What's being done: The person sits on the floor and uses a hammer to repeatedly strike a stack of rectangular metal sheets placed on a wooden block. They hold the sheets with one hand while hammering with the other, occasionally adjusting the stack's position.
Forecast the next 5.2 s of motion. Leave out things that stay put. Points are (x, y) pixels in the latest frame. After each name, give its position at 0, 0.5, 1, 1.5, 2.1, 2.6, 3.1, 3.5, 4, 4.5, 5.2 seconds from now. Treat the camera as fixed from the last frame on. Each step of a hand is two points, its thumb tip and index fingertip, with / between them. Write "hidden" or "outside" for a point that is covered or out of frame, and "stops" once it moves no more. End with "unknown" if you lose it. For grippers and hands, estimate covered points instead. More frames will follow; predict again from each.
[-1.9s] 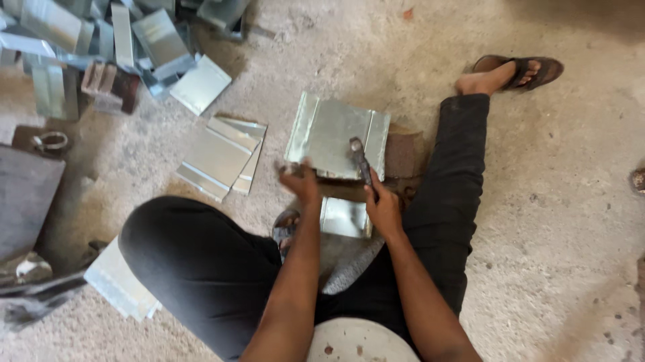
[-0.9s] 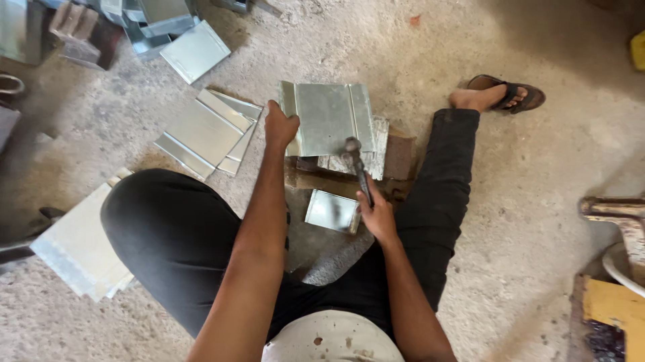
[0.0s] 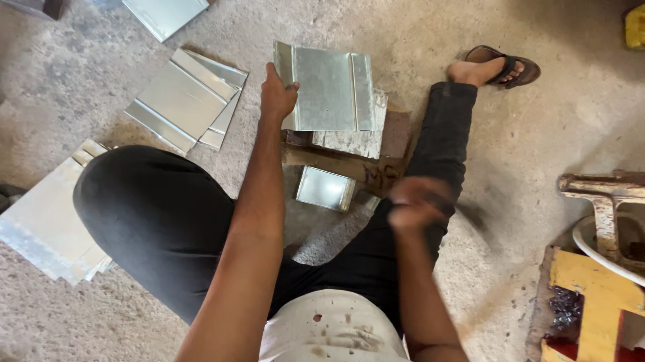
ball-peen hammer: (448, 209) (606, 272) (500, 150) (379, 160) (389, 173) (521, 275) (579, 221) (374, 166) (429, 184) (581, 293) (579, 283)
creased rectangular metal sheet: (324, 88) (325, 93) (324, 98) (325, 98) (324, 106) (321, 110) (324, 109) stops
left hand: (296, 84)/(276, 70) (294, 86)/(275, 71) (294, 90)/(272, 72) (293, 90)/(275, 73) (288, 98)/(269, 83) (287, 103)/(267, 90) (291, 104)/(270, 89) (293, 103)/(273, 87) stops
right hand: (411, 179)/(396, 183) (604, 302)/(553, 246) (479, 191)/(451, 195) (383, 183)/(372, 197) (385, 193)/(379, 196) (453, 240)/(436, 216) (515, 235)/(490, 216) (377, 195)/(374, 207) (410, 204)/(397, 205) (541, 290)/(507, 244) (511, 249)/(484, 217)

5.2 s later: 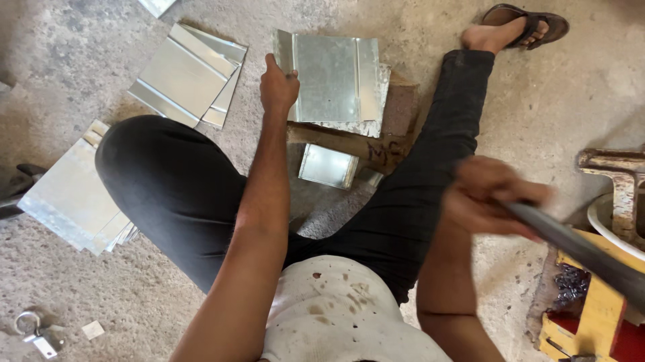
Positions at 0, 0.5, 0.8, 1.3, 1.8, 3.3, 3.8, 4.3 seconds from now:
ball-peen hammer: (579, 248) (574, 177) (405, 137) (586, 219) (555, 133) (569, 225) (590, 156) (415, 87)
creased rectangular metal sheet: (328, 78) (329, 80) (329, 81) (330, 79) (331, 80) (332, 89) (330, 90) (328, 97)
left hand: (294, 73)/(275, 59) (295, 74)/(276, 60) (295, 74)/(275, 61) (296, 73)/(277, 61) (296, 75)/(278, 62) (295, 84)/(277, 71) (294, 87)/(277, 76) (293, 93)/(276, 81)
right hand: (510, 215)/(485, 183) (562, 204)/(520, 172) (392, 151)/(387, 158) (523, 211)/(495, 175) (526, 168)/(486, 159) (505, 211)/(481, 173) (568, 183)/(519, 165) (419, 138)/(408, 158)

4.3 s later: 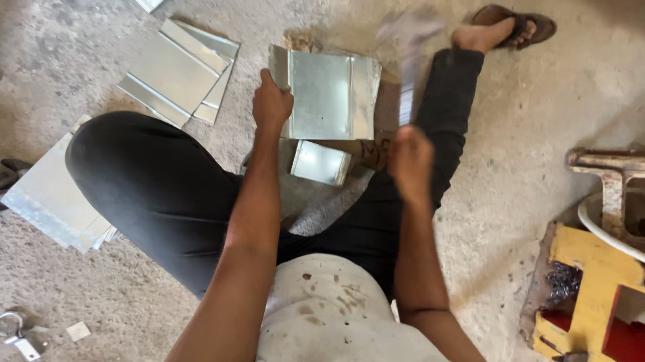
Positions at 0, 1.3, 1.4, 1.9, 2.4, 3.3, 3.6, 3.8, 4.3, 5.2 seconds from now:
ball-peen hammer: (407, 85) (381, 106) (448, 96) (374, 109) (428, 107) (401, 80) (565, 157) (370, 101) (483, 106) (398, 137)
creased rectangular metal sheet: (322, 96) (327, 103) (326, 104) (327, 105) (329, 101) (330, 104) (330, 101) (327, 101) (333, 99) (324, 63)
left hand: (288, 92)/(271, 79) (292, 96)/(272, 82) (292, 98)/(274, 86) (295, 99)/(276, 86) (294, 98)/(275, 86) (295, 100)/(277, 85) (296, 96)/(278, 83) (296, 96)/(276, 81) (298, 95)/(280, 82) (330, 105)/(349, 94)
right hand: (411, 135)/(400, 156) (389, 145)/(383, 163) (435, 143)/(424, 164) (383, 137)/(377, 151) (395, 140)/(393, 150) (407, 125)/(399, 144) (515, 164)/(487, 137) (383, 129)/(377, 138) (440, 148)/(416, 142) (396, 151)/(383, 163)

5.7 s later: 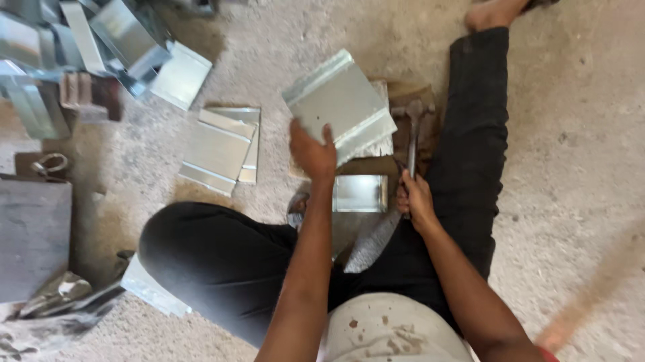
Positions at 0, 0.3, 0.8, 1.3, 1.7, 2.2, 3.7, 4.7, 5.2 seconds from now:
ball-peen hammer: (413, 149) (413, 145) (408, 154) (448, 134) (486, 142) (606, 154) (386, 149) (574, 156) (400, 148)
creased rectangular metal sheet: (340, 109) (335, 114) (340, 117) (343, 111) (342, 110) (344, 107) (352, 98) stops
left hand: (330, 127)/(301, 118) (311, 119)/(293, 117) (322, 117)/(298, 117) (327, 111)/(304, 112) (326, 111)/(302, 113) (327, 108)/(304, 110) (333, 102)/(309, 102) (332, 98)/(310, 96) (322, 94)/(306, 94)
right hand: (406, 170)/(403, 183) (406, 170)/(404, 180) (406, 183)/(401, 186) (450, 166)/(436, 180) (437, 164)/(439, 172) (535, 180)/(507, 166) (403, 175)/(409, 181) (497, 190)/(476, 177) (407, 182)/(405, 183)

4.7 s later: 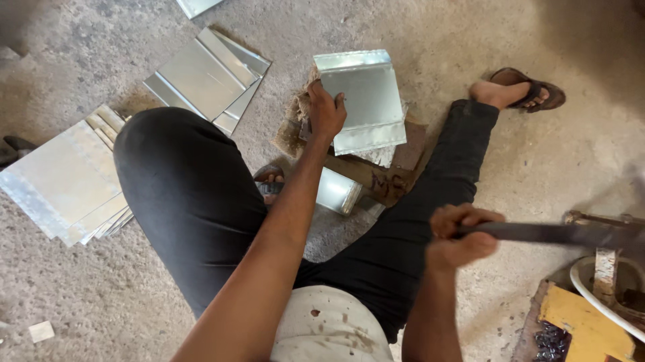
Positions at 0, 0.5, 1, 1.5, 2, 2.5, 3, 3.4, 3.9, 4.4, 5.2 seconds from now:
ball-peen hammer: (554, 234) (385, 170) (432, 158) (375, 156) (365, 159) (373, 160) (394, 155) (409, 165) (408, 153) (418, 139) (406, 148)
creased rectangular metal sheet: (360, 103) (358, 102) (362, 100) (362, 97) (363, 99) (360, 100) (358, 99) (355, 102) (347, 101) stops
left hand: (341, 95)/(322, 81) (334, 86)/(318, 77) (344, 78)/(328, 74) (341, 76)/(325, 74) (342, 77)/(324, 70) (339, 79)/(323, 73) (336, 78)/(321, 72) (334, 81)/(319, 74) (324, 84)/(309, 78) (322, 88)/(306, 82) (321, 80)/(297, 73)
right hand: (487, 238)/(466, 222) (379, 202)/(374, 203) (431, 188)/(413, 198) (377, 188)/(370, 201) (370, 188)/(369, 200) (386, 187)/(382, 200) (401, 181)/(394, 191) (405, 186)/(402, 192) (416, 174)/(409, 184) (420, 166)/(410, 180) (413, 174)/(401, 187)

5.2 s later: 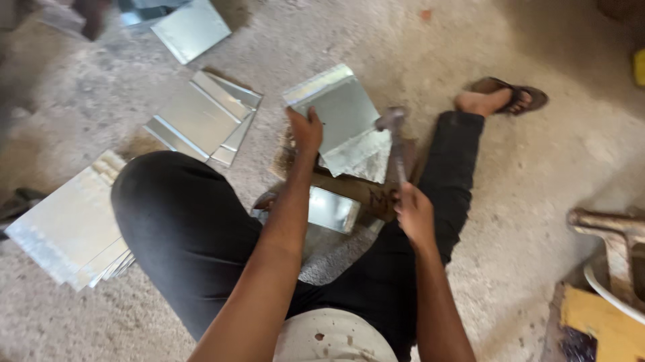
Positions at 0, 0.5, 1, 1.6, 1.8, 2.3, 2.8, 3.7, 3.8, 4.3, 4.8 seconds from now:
ball-peen hammer: (399, 159) (410, 164) (392, 182) (363, 191) (378, 176) (379, 185) (387, 182) (392, 183) (396, 184) (375, 190) (570, 283)
creased rectangular metal sheet: (336, 120) (335, 115) (328, 110) (333, 101) (330, 104) (317, 101) (373, 135) (323, 135) (325, 135) (334, 122) (335, 122)
left hand: (312, 104)/(289, 100) (306, 106)/(290, 103) (305, 98)/(281, 97) (308, 92)/(282, 91) (306, 93)/(278, 92) (295, 103)/(265, 99) (397, 100)/(401, 82) (339, 132)/(341, 111) (339, 130)/(343, 111) (344, 122)/(347, 95) (346, 122)/(348, 96)
right hand: (409, 183)/(400, 196) (418, 206)/(404, 219) (394, 206)/(385, 219) (372, 219)/(364, 228) (381, 204)/(368, 215) (365, 199)/(362, 207) (370, 197)/(367, 206) (379, 196)/(377, 208) (382, 198)/(379, 209) (364, 222)/(365, 232) (516, 270)/(482, 252)

